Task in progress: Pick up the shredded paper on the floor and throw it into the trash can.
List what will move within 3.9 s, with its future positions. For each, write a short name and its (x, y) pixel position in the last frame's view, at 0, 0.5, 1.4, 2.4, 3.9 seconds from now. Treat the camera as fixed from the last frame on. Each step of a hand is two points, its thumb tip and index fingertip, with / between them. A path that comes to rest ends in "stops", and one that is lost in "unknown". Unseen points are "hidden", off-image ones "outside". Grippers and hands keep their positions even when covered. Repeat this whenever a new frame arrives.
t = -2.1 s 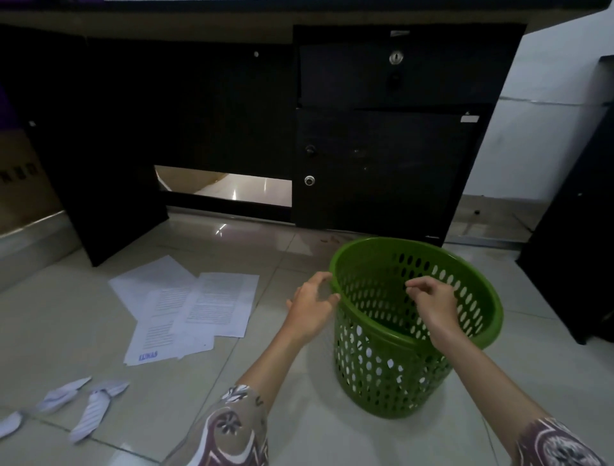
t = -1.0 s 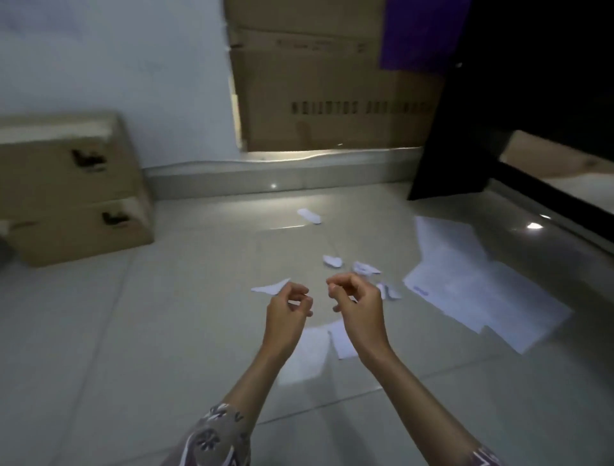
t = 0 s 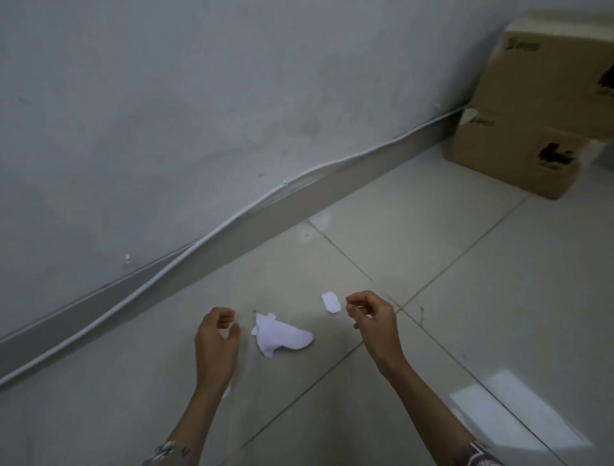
small white paper scrap: (226, 391) (224, 377) (223, 359) hidden hidden
large torn paper piece with writing: (279, 334) (271, 333) (272, 330) (223, 349) (338, 337)
tiny pointed paper scrap: hidden (254, 329) (254, 329) (265, 326) (432, 380)
small oval paper scrap: (331, 302) (331, 302) (331, 302) (331, 302) (450, 398)
left hand: (232, 328)/(235, 316) (225, 379)/(213, 374) (229, 348)/(218, 356) (218, 352)/(207, 341) (331, 334)/(322, 321)
right hand: (350, 307)/(345, 304) (284, 329)/(288, 317) (286, 334)/(286, 334) (273, 321)/(272, 317) (444, 384)/(439, 382)

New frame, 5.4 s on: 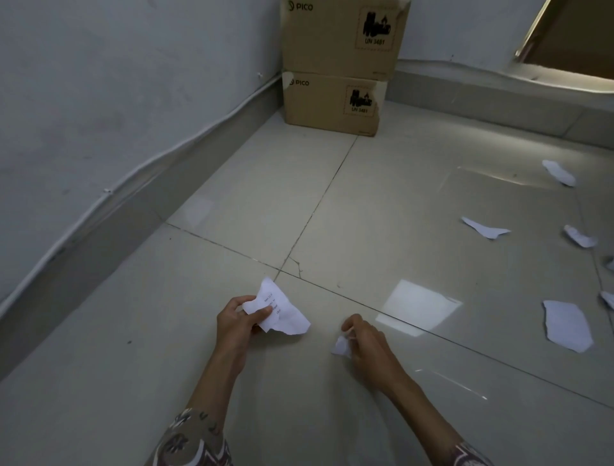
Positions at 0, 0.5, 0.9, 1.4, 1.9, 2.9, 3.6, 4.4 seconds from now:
large torn paper piece with writing: (280, 310) (291, 305) (294, 305) (396, 257) outside hidden hidden hidden
tiny pointed paper scrap: (342, 346) (340, 358) (342, 345) (461, 301) outside hidden hidden hidden
small oblong paper scrap: (347, 352) (345, 362) (347, 352) (469, 312) outside hidden hidden hidden
left hand: (272, 308)/(260, 299) (282, 303)/(271, 294) (285, 302)/(274, 292) (382, 254)/(369, 236) outside unknown
right hand: (356, 345)/(343, 330) (353, 348)/(345, 350) (349, 338)/(351, 345) (461, 293)/(467, 284) outside unknown

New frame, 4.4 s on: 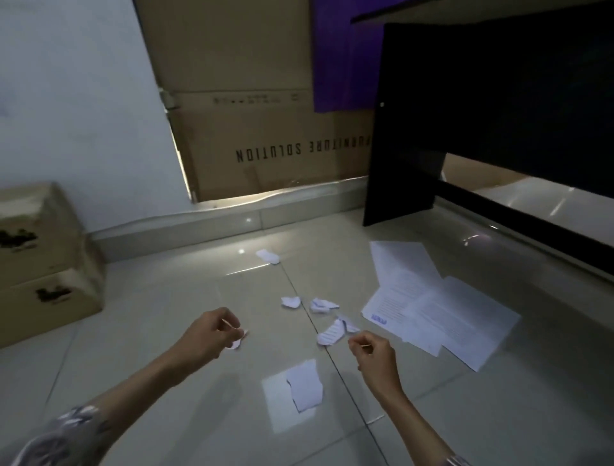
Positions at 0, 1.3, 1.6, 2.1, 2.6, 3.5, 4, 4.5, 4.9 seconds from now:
long pointed paper scrap: (236, 341) (237, 325) (247, 331) (267, 344) (277, 332) (261, 320) (272, 310) (302, 306) (417, 300)
large blank torn paper piece: (305, 385) (303, 385) (304, 388) (301, 391) (274, 349) (263, 327) (275, 316) (305, 313) (421, 310)
small curled paper scrap: (349, 325) (349, 325) (349, 325) (349, 325) (349, 325) (343, 319) (344, 318) (365, 315) (497, 315)
left hand: (239, 329)/(239, 330) (232, 324)/(231, 332) (243, 329)/(240, 331) (264, 339)/(260, 340) (272, 334)/(267, 335) (259, 319)/(253, 319) (271, 308)/(265, 308) (300, 303)/(293, 301) (421, 293)/(410, 288)
right hand: (352, 344)/(348, 350) (298, 370)/(311, 353) (303, 372)/(309, 362) (305, 375)/(305, 373) (282, 333)/(283, 326) (351, 323)/(350, 323) (350, 318)/(350, 321) (366, 314)/(363, 317) (499, 319)/(496, 324)

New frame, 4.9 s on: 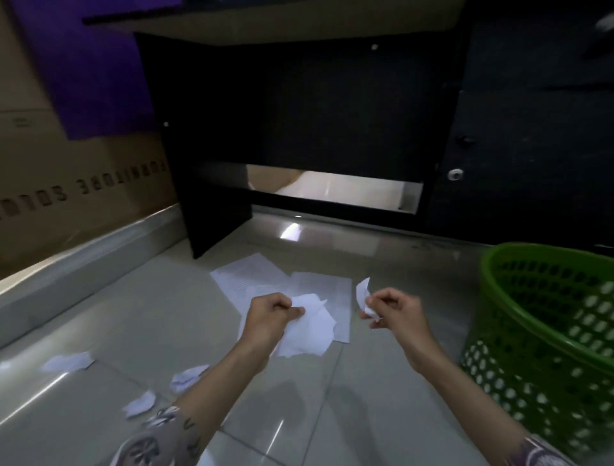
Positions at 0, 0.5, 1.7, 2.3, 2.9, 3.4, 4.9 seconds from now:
long pointed paper scrap: (301, 318) (507, 275) hidden hidden hidden hidden hidden
large blank torn paper piece: (312, 329) (528, 282) hidden hidden hidden hidden hidden
small curled paper scrap: (365, 297) (582, 284) hidden hidden hidden hidden hidden
flat printed paper strip: (68, 362) (68, 362) (68, 362) (68, 362) (68, 360) (63, 358) (156, 397)
left hand: (303, 310)/(293, 312) (505, 263)/(503, 266) (231, 295)/(235, 299) outside outside outside (136, 397)/(135, 410)
right hand: (366, 299)/(368, 305) (582, 282)/(583, 293) (352, 281)/(352, 290) (124, 346)/(122, 351) (79, 356)/(88, 345) (81, 359)/(82, 357) (155, 406)/(146, 404)

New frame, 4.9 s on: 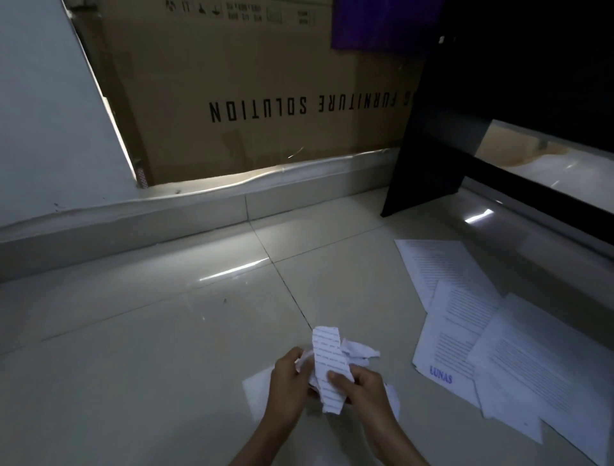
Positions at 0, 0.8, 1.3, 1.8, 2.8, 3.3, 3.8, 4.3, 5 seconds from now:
flat printed paper strip: (330, 367) (287, 391) (285, 387) (292, 384) (299, 382) (391, 364) outside hidden hidden
small printed paper scrap: (305, 363) (263, 384) (261, 382) (269, 377) (276, 372) (363, 346) outside hidden hidden
crumpled paper scrap: (359, 352) (350, 354) (353, 332) (373, 402) (370, 392) (457, 369) outside hidden hidden
curved printed paper strip: (392, 401) (392, 401) (392, 401) (392, 401) (368, 415) (451, 396) outside hidden hidden
left hand: (312, 353)/(311, 370) (280, 383)/(278, 389) (278, 382)/(276, 385) (285, 378)/(285, 378) (294, 378)/(295, 374) (385, 356)/(386, 351) outside unknown
right hand: (327, 376)/(322, 370) (354, 349)/(355, 335) (365, 330)/(373, 336) (386, 400)/(397, 396) (385, 395)/(390, 387) (467, 384)/(484, 390) outside unknown

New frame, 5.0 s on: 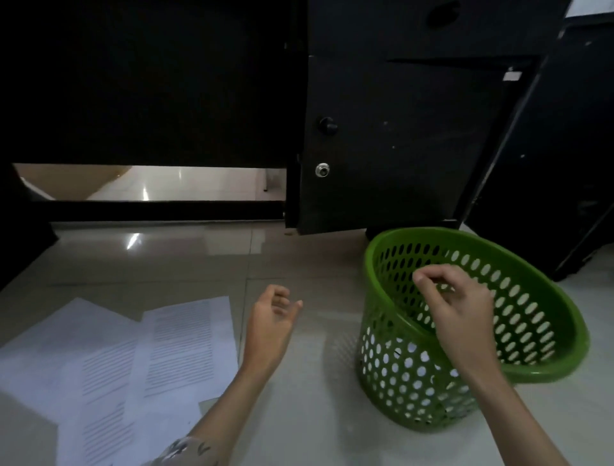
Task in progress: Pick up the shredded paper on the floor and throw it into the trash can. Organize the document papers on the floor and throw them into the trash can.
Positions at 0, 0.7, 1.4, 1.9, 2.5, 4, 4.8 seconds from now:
triangular blank paper scrap: (157, 441) (157, 441) (157, 441) (146, 440) (194, 355) hidden hidden
left hand: (299, 300)/(291, 296) outside/(93, 460) outside outside outside (198, 375)/(193, 373) (88, 462)/(80, 447)
right hand: (416, 273)/(411, 275) (165, 417)/(163, 420) (158, 427)/(160, 419) (167, 421)/(155, 417) (213, 353)/(215, 336) (292, 320)/(288, 324) (199, 386)/(232, 355)

